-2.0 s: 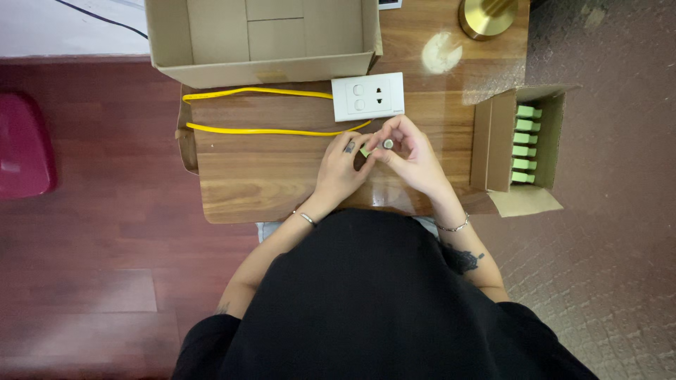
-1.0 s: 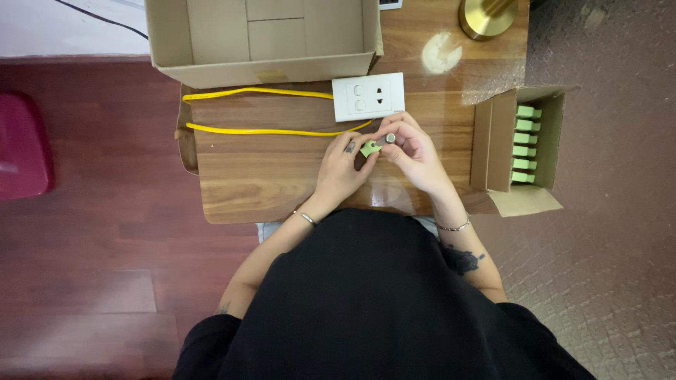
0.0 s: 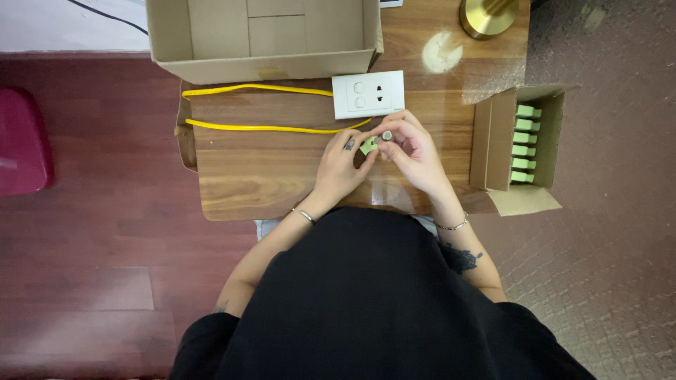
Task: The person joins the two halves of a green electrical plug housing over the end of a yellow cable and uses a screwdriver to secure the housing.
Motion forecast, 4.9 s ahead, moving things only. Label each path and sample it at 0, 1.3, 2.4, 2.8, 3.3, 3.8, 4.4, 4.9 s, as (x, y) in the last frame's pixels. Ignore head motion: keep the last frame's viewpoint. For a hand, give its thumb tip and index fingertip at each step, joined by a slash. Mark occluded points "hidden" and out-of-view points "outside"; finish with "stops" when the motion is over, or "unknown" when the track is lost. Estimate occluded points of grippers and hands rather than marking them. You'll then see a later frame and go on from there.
clear-handled screwdriver: (384, 137) (401, 132) (437, 98) stops
metal plug prong: hidden (382, 130) (385, 134) (383, 132) (387, 137) (385, 151) stops
metal plug prong: hidden (386, 136) (387, 139) (386, 139) (389, 144) (385, 157) stops
left hand: (375, 153)/(373, 136) (374, 152)/(372, 135) (371, 151)/(373, 133) (370, 154)/(366, 132) (372, 158)/(367, 140) (366, 168)/(365, 148) stops
right hand: (379, 142)/(372, 130) (398, 133)/(408, 123) (438, 119)/(442, 116) (419, 131)/(417, 126) (404, 135)/(401, 129) (378, 159)/(378, 143) (374, 166)/(375, 148) (375, 166)/(375, 147)

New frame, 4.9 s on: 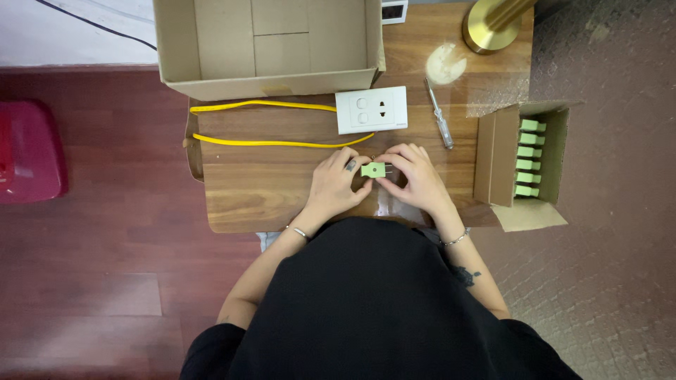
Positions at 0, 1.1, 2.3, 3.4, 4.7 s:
green plug housing cover half: (373, 169) (381, 150) (395, 144) stops
right hand: (377, 179)/(377, 161) (389, 153)/(383, 144) (402, 151)/(398, 146) (389, 166)/(389, 165) (389, 172)/(389, 170)

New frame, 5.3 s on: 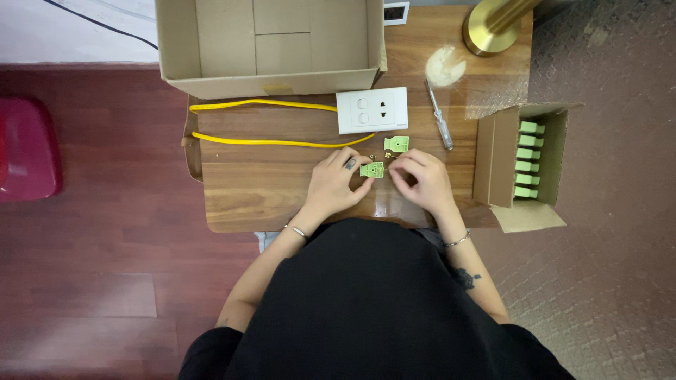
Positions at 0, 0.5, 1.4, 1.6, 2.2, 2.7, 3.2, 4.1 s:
yellow cable: (274, 141) (274, 141) (274, 141) (274, 141) (274, 142) (268, 154) stops
left hand: (370, 181)/(368, 164) (370, 181)/(369, 164) (369, 183)/(368, 164) (365, 178)/(366, 161) (359, 149)/(364, 138) (347, 164)/(350, 157) (357, 180)/(360, 175) (354, 169)/(356, 168)
right hand: (392, 171)/(390, 169) (395, 162)/(395, 161) (381, 175)/(380, 163) stops

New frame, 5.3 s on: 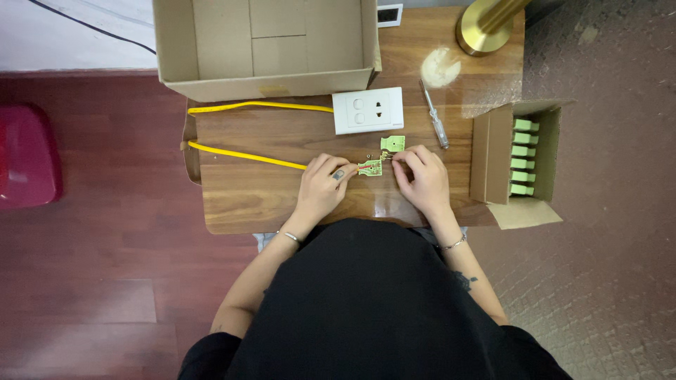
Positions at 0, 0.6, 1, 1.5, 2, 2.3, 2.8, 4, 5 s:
metal plug prong: (386, 158) (386, 156) (385, 157) (384, 157) (381, 171) stops
right hand: (394, 164)/(394, 160) (392, 158)/(392, 156) (393, 161)/(393, 158) (392, 159)/(392, 157) (389, 170)/(384, 170) (390, 171)/(384, 174) (389, 162)/(386, 158) (393, 159)/(391, 158) (382, 167)/(381, 164)

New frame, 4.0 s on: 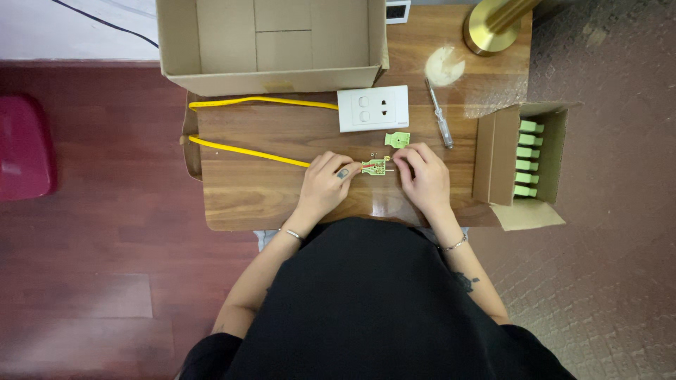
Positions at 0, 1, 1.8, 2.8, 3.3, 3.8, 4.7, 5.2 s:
green plug housing cover half: (397, 139) (397, 139) (395, 140) (400, 140) (390, 154) (375, 167) stops
right hand: (397, 158)/(395, 158) (386, 167)/(385, 164) (397, 149)/(399, 138) (398, 151)/(408, 132) (390, 163)/(393, 145) (376, 176)/(377, 159) (376, 178)/(376, 171) (382, 175)/(382, 174)

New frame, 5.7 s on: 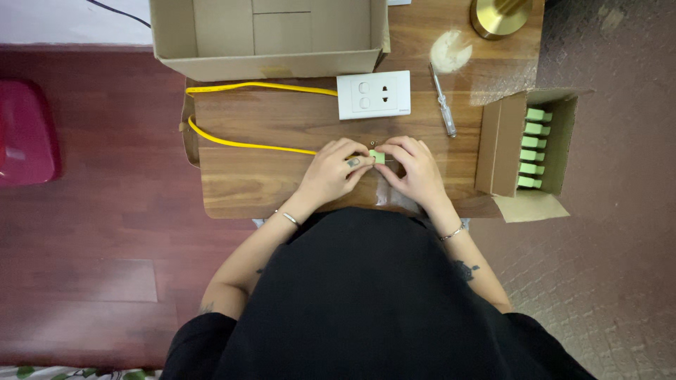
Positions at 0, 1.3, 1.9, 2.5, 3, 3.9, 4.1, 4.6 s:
green plug housing cover half: (377, 157) (380, 157) (380, 157) (375, 157) (376, 161) (369, 133) stops
green plug housing base half: (377, 157) (380, 157) (380, 157) (375, 157) (376, 161) (369, 134) stops
left hand: (370, 166)/(368, 164) (372, 163)/(373, 158) (370, 168)/(371, 161) (366, 164)/(372, 163) (367, 166)/(370, 161) (366, 144)/(365, 135) stops
right hand: (376, 165)/(377, 150) (377, 165)/(377, 150) (376, 164)/(377, 149) (377, 165)/(377, 150) (378, 168)/(377, 146) (381, 144)/(380, 143) (381, 144)/(380, 144) (374, 140)/(377, 140)

